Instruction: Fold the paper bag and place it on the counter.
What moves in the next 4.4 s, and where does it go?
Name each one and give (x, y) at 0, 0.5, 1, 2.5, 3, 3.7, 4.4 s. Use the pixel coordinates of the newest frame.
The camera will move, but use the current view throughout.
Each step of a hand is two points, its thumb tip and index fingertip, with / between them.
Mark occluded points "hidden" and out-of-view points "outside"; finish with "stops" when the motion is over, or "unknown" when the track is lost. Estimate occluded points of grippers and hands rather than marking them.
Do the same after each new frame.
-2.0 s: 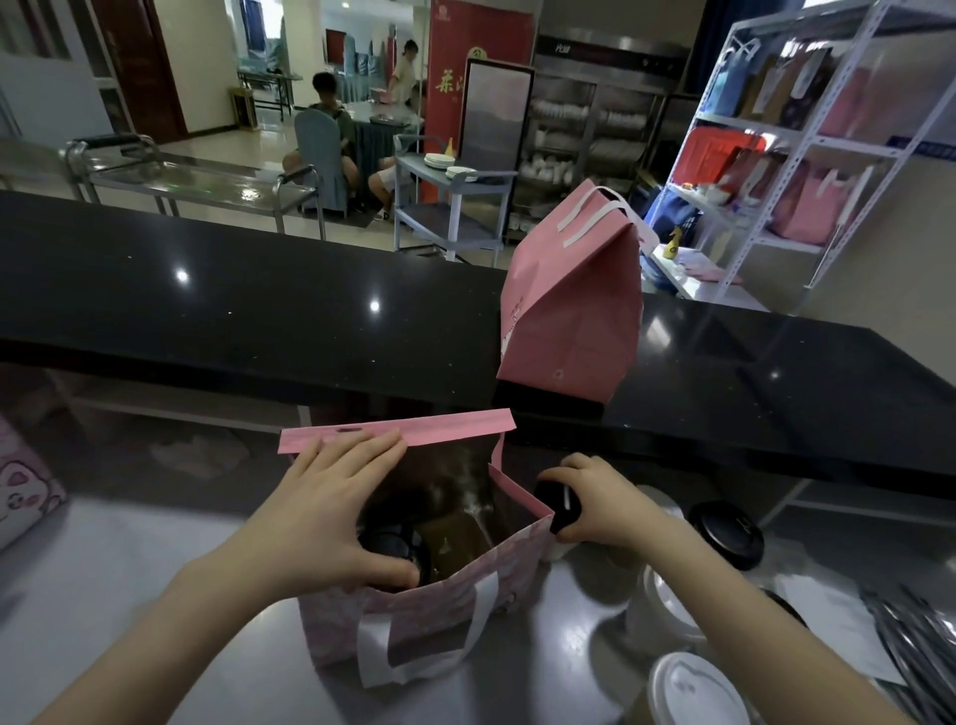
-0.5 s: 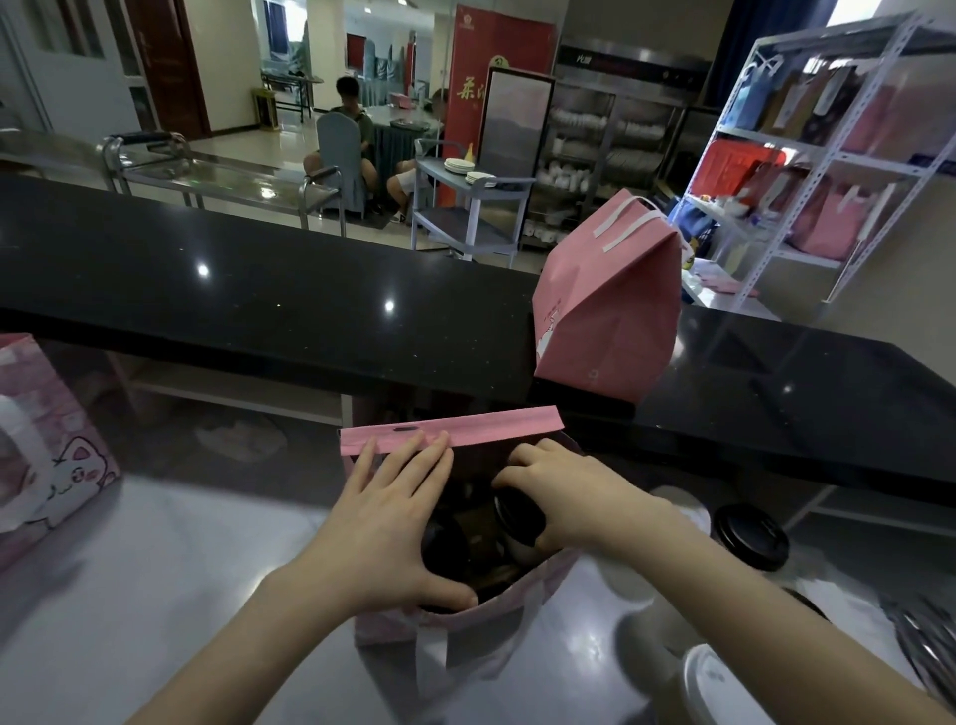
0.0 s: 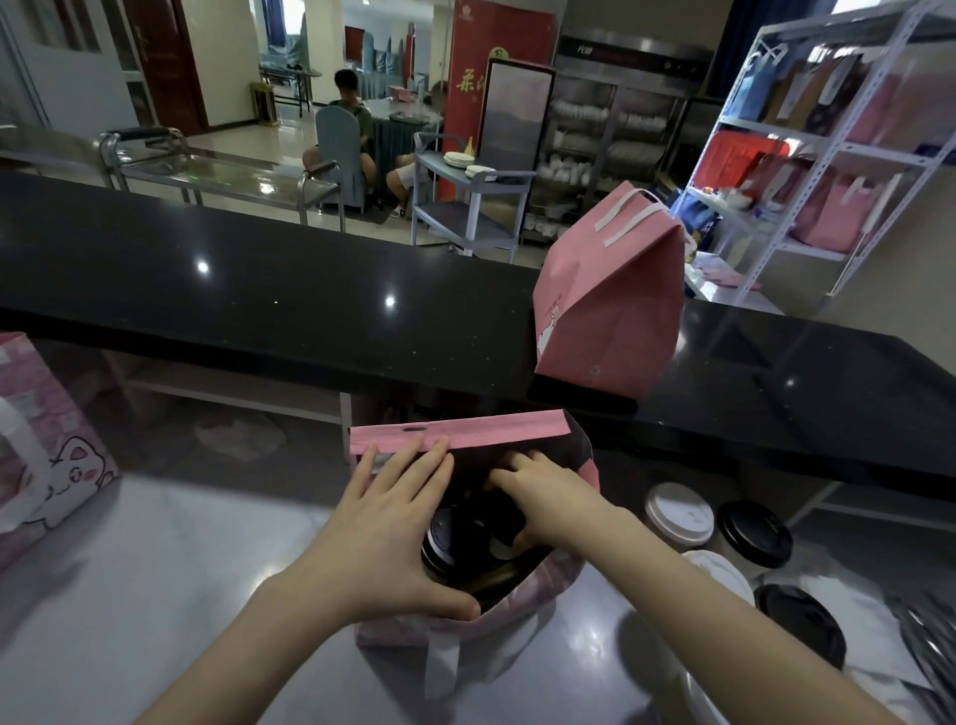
pink cat-print bag: (471, 556) (468, 556) (464, 553) (445, 531) (423, 519) stops
paper cup with black lid: (500, 517) (496, 519) (468, 531) hidden hidden hidden hidden
white paper napkins: (866, 625) (866, 625) (866, 625) (866, 625) (866, 625) (848, 638) (920, 615)
left hand: (479, 599)/(453, 436) (481, 598)/(452, 436) (482, 588)/(448, 427) (533, 502)/(532, 435) (882, 574)/(875, 564) (843, 602)/(842, 574) (916, 603)/(920, 583)
right hand: (509, 541)/(482, 481) (505, 549)/(476, 481) (472, 558)/(465, 493) (616, 507)/(608, 488) (915, 605)/(901, 594) (863, 625)/(860, 580) (931, 611)/(928, 595)

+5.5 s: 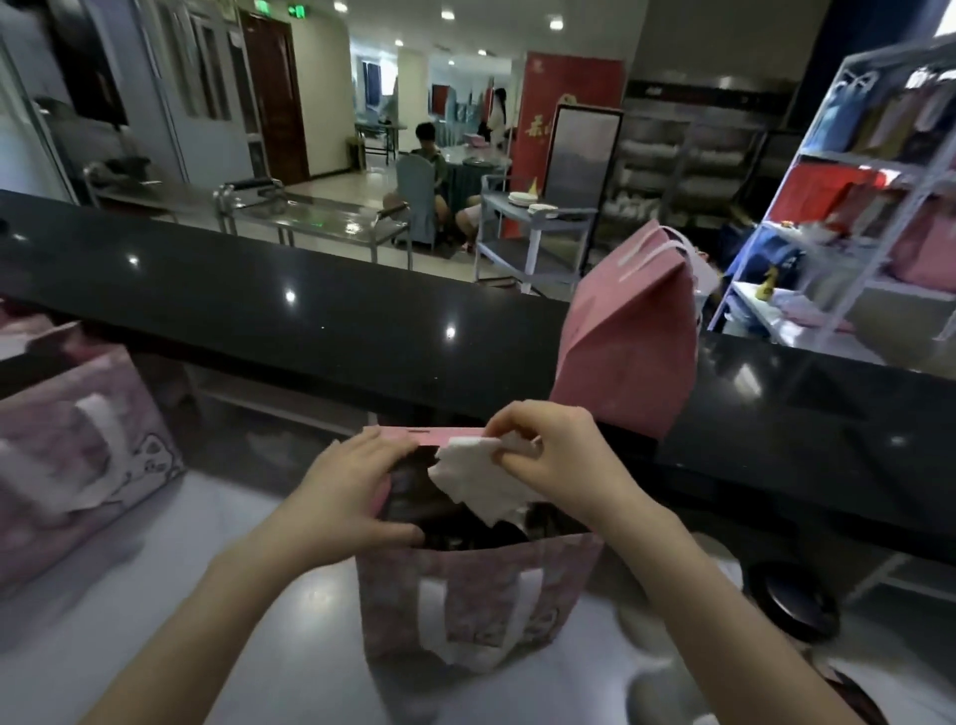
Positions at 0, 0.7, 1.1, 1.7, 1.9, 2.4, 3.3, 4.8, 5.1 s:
pink cat-print bag: (471, 556) (486, 562) (375, 538) (375, 538) (375, 538) (375, 538) (375, 538) (375, 538) (460, 554)
white paper napkins: (481, 478) (449, 534) (450, 526) stops
wrapped black straws: hidden hidden hidden hidden outside outside outside (446, 514) hidden
left hand: (424, 532)/(423, 432) (424, 538)/(416, 425) (639, 510)/(646, 493) outside outside outside outside (386, 508)/(388, 449) (401, 500)/(397, 443)
right hand: (500, 453)/(484, 438) (455, 507)/(452, 477) (709, 539)/(696, 524) outside outside outside outside (512, 512)/(486, 489) (492, 495)/(492, 461)

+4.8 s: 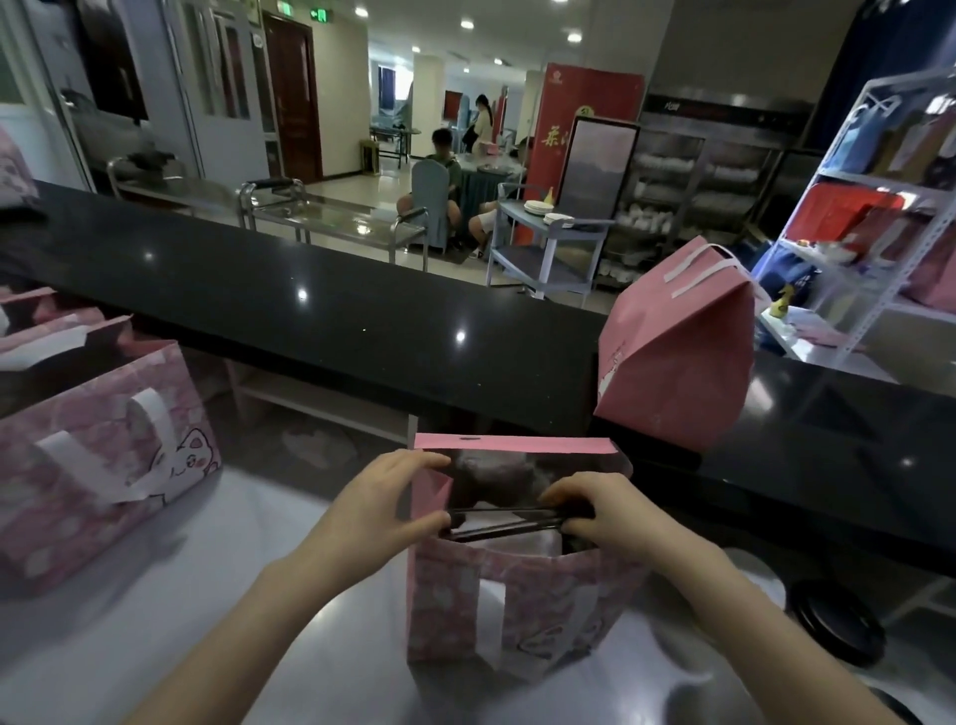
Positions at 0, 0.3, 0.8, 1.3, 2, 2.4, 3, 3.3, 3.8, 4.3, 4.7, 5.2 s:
pink cat-print bag: (515, 568) (522, 562) (518, 552) (510, 556) (513, 568) (511, 573) (511, 572) (503, 569) (468, 585) (466, 580) (451, 600) (465, 573)
left hand: (449, 514)/(450, 455) (468, 507)/(462, 449) (462, 503)/(464, 412) (447, 484)/(445, 473) (458, 494)/(466, 483) (500, 504)/(498, 487) (497, 509)/(491, 491) (429, 512)/(430, 505) (381, 551)/(391, 568) (363, 682)/(380, 580) outside/(377, 627) outside/(339, 653)
right hand: (566, 522)/(539, 498) (554, 505)/(550, 471) (579, 522)/(554, 435) (586, 495)/(588, 478) (584, 503)/(563, 493) (548, 512)/(528, 491) (570, 515)/(550, 501) (606, 506)/(585, 504) (557, 491)/(557, 455) outside/(506, 622) outside/(500, 646) outside/(543, 690)

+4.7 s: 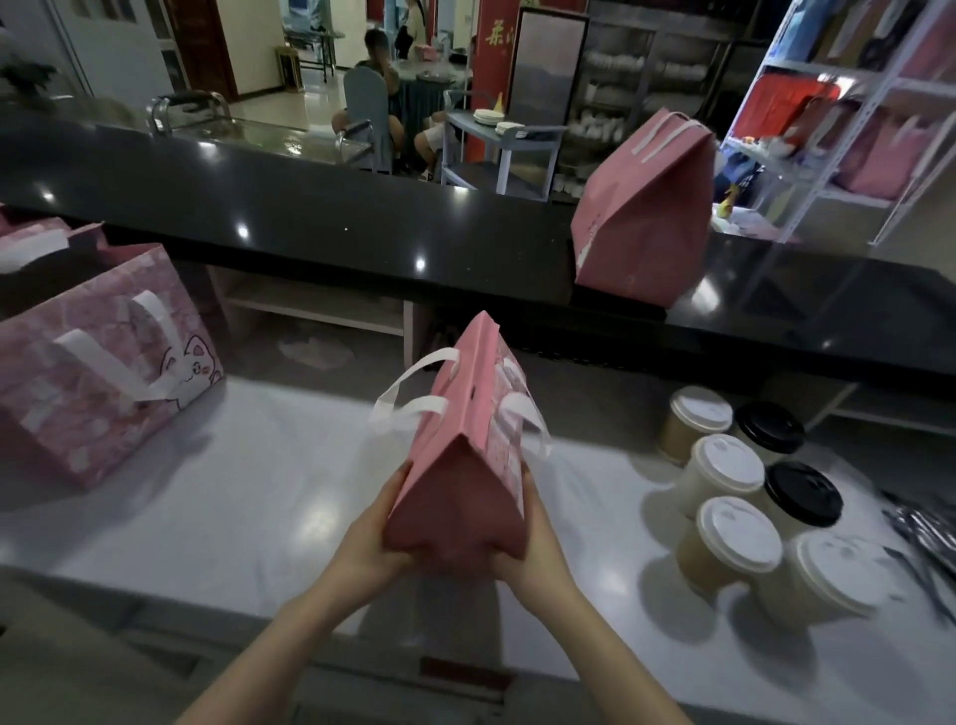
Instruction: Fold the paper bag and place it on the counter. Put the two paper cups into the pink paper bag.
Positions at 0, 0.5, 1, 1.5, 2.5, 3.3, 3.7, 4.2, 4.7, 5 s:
pink cat-print bag: (466, 448) (484, 411) (510, 256) (519, 223) (506, 202) stops
pink cat-print bag: (102, 359) (102, 359) (102, 359) (102, 359) (102, 359) (79, 357) (93, 359) (309, 373) (532, 413) (547, 419)
left hand: (436, 558)/(414, 461) (446, 561)/(407, 441) (473, 354)/(440, 251) (477, 269)/(471, 213) (354, 302)/(342, 296) (14, 336)/(4, 297) outside (233, 354)/(233, 346) (487, 398)/(492, 392) (512, 403)/(517, 399)
right hand: (487, 554)/(518, 459) (525, 566)/(570, 438) (541, 353)/(588, 243) (534, 262)/(561, 198) (479, 289)/(467, 263) (100, 289)/(72, 270) (116, 296)/(116, 294) (354, 344)/(343, 345) (611, 401)/(594, 399) (638, 406)/(623, 404)

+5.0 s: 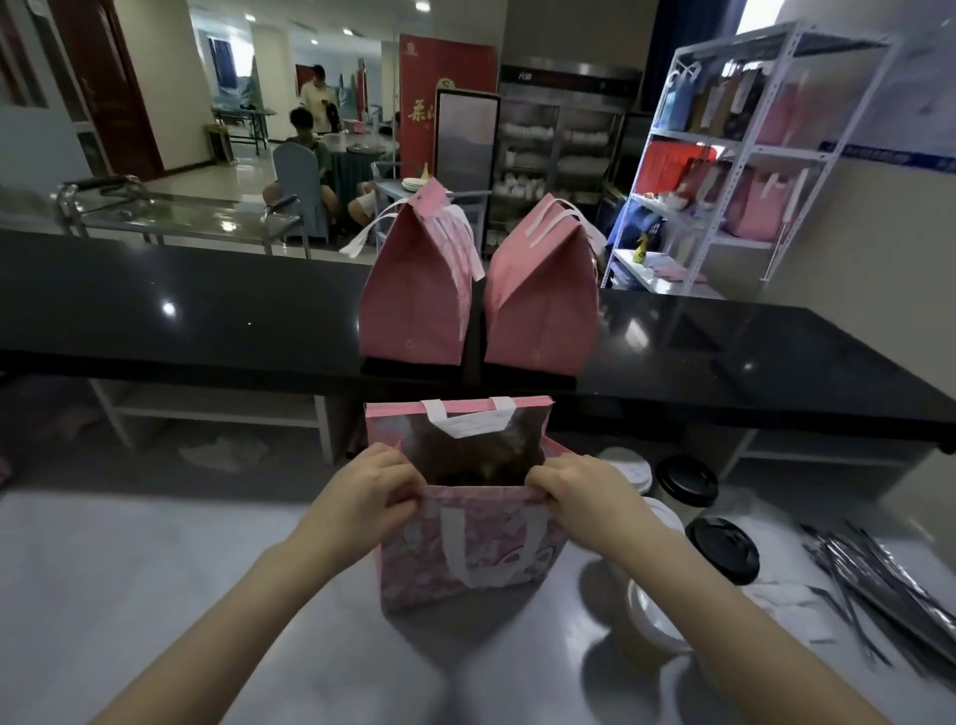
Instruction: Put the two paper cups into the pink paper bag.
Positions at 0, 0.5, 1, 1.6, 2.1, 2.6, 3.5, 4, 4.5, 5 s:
pink cat-print bag: (466, 508) (472, 509) (475, 512) (475, 512) (476, 516) (465, 520) (479, 524) (478, 530) (480, 529) (490, 533)
brown paper cup with white lid: (653, 625) (653, 625) (668, 628) (685, 600) (593, 418) (452, 461) (455, 513) (445, 536) (475, 540) (475, 540)
left hand: (417, 507)/(421, 502) (482, 494)/(491, 480) (625, 596)/(634, 583) (576, 589)/(578, 573) (428, 448)/(436, 414) (438, 537)/(431, 418) (445, 565)/(427, 426) (426, 536)/(450, 418) (446, 466)/(451, 405) (499, 481)/(517, 416)
right hand: (547, 491)/(533, 491) (595, 485)/(585, 469) (671, 654)/(641, 566) (691, 626)/(650, 534) (600, 446)/(582, 353) (449, 479)/(436, 399) (454, 529)/(443, 459) (450, 534)/(421, 493) (459, 528)/(442, 486) (559, 523)/(561, 479)

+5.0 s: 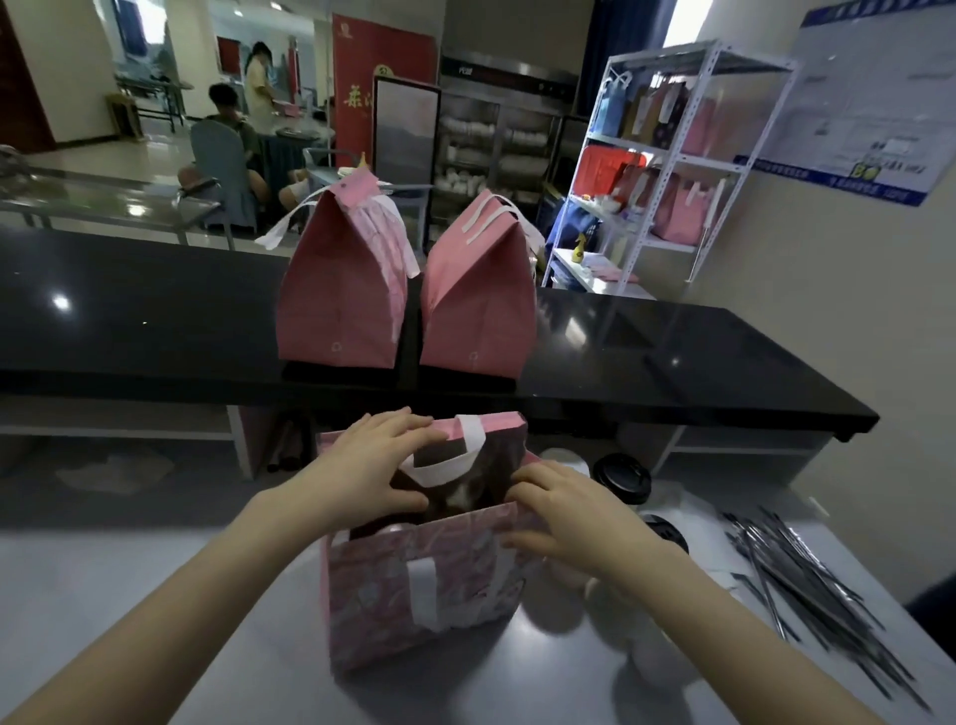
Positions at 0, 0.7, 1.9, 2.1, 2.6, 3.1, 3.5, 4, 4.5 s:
pink cat-print bag: (426, 550) (448, 555) (431, 560) (443, 563) (446, 568) (451, 561) (451, 563) (446, 561) (438, 561)
white paper cup with white lid: (568, 568) (586, 547) (488, 503) (517, 524) (489, 548) (470, 538) (462, 550) (456, 566) (443, 559)
left hand: (433, 495)/(452, 425) (471, 567)/(482, 479) (439, 555)/(421, 435) (439, 591)/(420, 447) (467, 635)/(439, 463) (472, 618)/(441, 457) (473, 622)/(443, 460) (432, 609)/(415, 449) (444, 612)/(420, 452)
right hand: (497, 537)/(500, 489) (585, 566)/(570, 504) (491, 525)/(447, 459) (519, 544)/(477, 482) (505, 564)/(452, 519) (479, 552)/(443, 496) (468, 573)/(442, 506) (467, 586)/(438, 523) (454, 563)/(430, 511)

